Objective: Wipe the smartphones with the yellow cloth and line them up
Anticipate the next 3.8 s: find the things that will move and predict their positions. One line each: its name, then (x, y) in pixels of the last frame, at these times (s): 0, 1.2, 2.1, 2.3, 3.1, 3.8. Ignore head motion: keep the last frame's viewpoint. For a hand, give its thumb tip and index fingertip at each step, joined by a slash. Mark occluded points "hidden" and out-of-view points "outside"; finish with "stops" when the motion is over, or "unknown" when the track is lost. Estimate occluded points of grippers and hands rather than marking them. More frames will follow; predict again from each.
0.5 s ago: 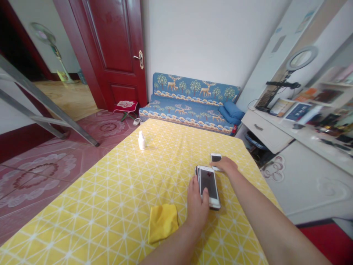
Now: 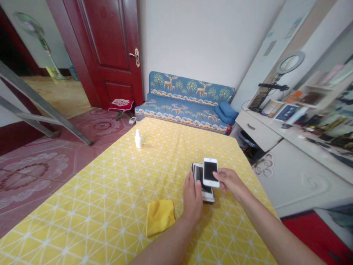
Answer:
small white smartphone: (211, 172) (202, 178) (202, 183) (203, 189) (205, 190) (171, 168)
medium white smartphone: (203, 185) (202, 168) (206, 172) (204, 184) (205, 186) (166, 152)
stack of phones with a black one on top: (202, 190) (201, 185) (203, 163) (202, 174) (204, 175) (178, 164)
left hand: (198, 182)/(194, 172) (204, 182)/(191, 168) (204, 190)/(197, 166) (206, 195)/(203, 172) (210, 194)/(207, 174) (176, 169)/(175, 163)
right hand: (212, 171)/(216, 178) (206, 176)/(207, 177) (204, 183)/(206, 169) (197, 191)/(200, 175) (197, 191)/(198, 179) (204, 180)/(208, 168)

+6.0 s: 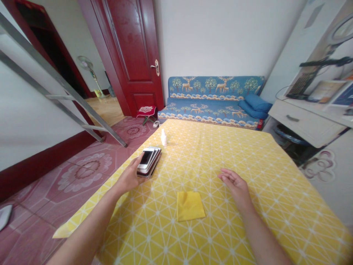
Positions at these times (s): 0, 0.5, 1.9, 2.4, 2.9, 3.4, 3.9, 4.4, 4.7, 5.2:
small white smartphone: (146, 158) (146, 158) (203, 171) (209, 176) (208, 173) (215, 183) (211, 183) (203, 171) (210, 185) (218, 192)
yellow cloth: (190, 205) (190, 205) (230, 177) (217, 171) (206, 175) (222, 172) (211, 176) (209, 178) (212, 174) (233, 177)
left hand: (147, 177)/(143, 153) (149, 164)/(142, 152) (202, 168)/(208, 167) (207, 177)/(212, 171) (208, 178)/(209, 179) (212, 183)/(218, 177) (211, 182)/(215, 179) (203, 174)/(204, 167) (210, 181)/(213, 176) (217, 191)/(220, 184)
right hand: (222, 176)/(222, 171) (218, 177)/(217, 173) (227, 173)/(228, 174) (216, 175)/(214, 168) (210, 182)/(204, 175) (222, 174)/(217, 171) (216, 182)/(210, 181) (215, 185)/(208, 181) (219, 180)/(211, 173) (234, 177)/(229, 177)

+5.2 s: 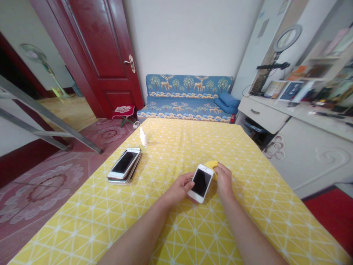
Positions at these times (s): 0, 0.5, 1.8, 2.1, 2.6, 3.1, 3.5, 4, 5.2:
small white smartphone: (201, 183) (183, 165) (191, 181) (191, 177) (183, 170) (174, 164) (171, 163) (185, 171) (213, 144)
yellow cloth: (212, 166) (197, 171) (195, 163) (203, 164) (190, 169) (188, 177) (176, 204) stops
left hand: (199, 183)/(202, 175) (185, 169)/(183, 167) (188, 170)/(198, 177) (187, 168)/(197, 172) (177, 163)/(186, 164) (176, 163)/(178, 162) (175, 161)/(173, 159) (187, 168)/(188, 164) (192, 172)/(193, 169)
right hand: (214, 167)/(210, 167) (197, 169)/(197, 167) (198, 170)/(192, 164) (204, 167)/(202, 173) (194, 174)/(191, 173) (189, 179)/(186, 176) (189, 176)/(186, 175) (184, 181)/(187, 161) (210, 147)/(213, 143)

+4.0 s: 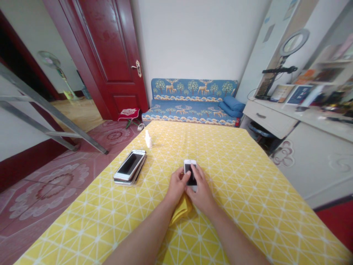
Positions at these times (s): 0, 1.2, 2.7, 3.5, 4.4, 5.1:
small white smartphone: (191, 174) (218, 148) stops
medium white smartphone: (130, 165) (130, 165) (136, 161) (186, 177) (193, 180) (198, 181)
yellow cloth: (181, 209) (181, 209) (176, 212) (212, 182) (213, 187) (195, 194)
left hand: (191, 172)/(193, 167) (196, 176)/(197, 173) (140, 166)/(128, 159) (181, 167)/(193, 171) (189, 171)/(197, 171) (189, 171)/(203, 176)
right hand: (188, 184)/(192, 165) (215, 151)/(218, 147) (173, 221)/(173, 195) (213, 177)/(212, 175) (215, 175)/(214, 170) (203, 181)/(203, 171)

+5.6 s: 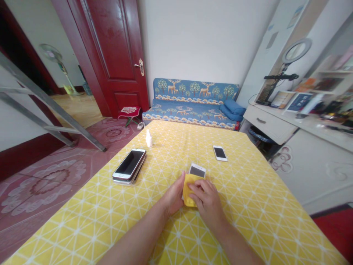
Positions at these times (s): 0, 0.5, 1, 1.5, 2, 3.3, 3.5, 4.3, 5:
medium white smartphone: (196, 178) (196, 187) (195, 182) (200, 198) (196, 179) (201, 197) (199, 193) (185, 173) (186, 173)
yellow cloth: (191, 189) (199, 185) (195, 180) (210, 170) (189, 187) (211, 173) (216, 182) (195, 190) (197, 190)
left hand: (185, 171)/(201, 176) (193, 179)/(198, 172) (190, 177)/(195, 172) (201, 192)/(208, 182) (196, 181)/(198, 186) (201, 191)/(207, 183) (197, 185)/(205, 179) (188, 173)/(185, 173) (189, 174)/(188, 166)
right hand: (192, 191)/(187, 186) (206, 183)/(199, 176) (196, 190)/(188, 185) (213, 182)/(207, 172) (194, 199)/(185, 194) (217, 179)/(211, 174) (217, 178)/(213, 177) (198, 186)/(199, 187) (200, 189)/(201, 188)

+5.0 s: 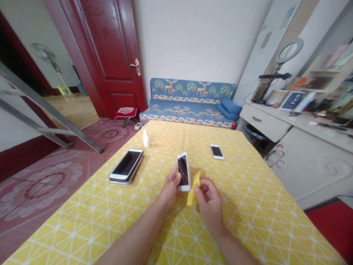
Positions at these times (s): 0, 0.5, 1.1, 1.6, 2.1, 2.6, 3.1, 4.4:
medium white smartphone: (184, 172) (192, 189) (186, 181) (168, 171) (193, 172) (232, 152) hidden (228, 153)
yellow cloth: (195, 188) (201, 182) (197, 180) (177, 210) (183, 216) (183, 216) (183, 216) (173, 203)
left hand: (186, 173)/(185, 165) (193, 181)/(202, 194) (181, 172)/(189, 175) (163, 165)/(175, 165) (191, 179)/(188, 163) (193, 182)/(193, 171) (191, 180)/(193, 172) (136, 166)/(122, 157)
right hand: (197, 187)/(198, 186) (204, 181)/(202, 173) (198, 186)/(193, 177) (180, 211)/(175, 206) (196, 184)/(197, 174) (238, 159)/(239, 156) unknown

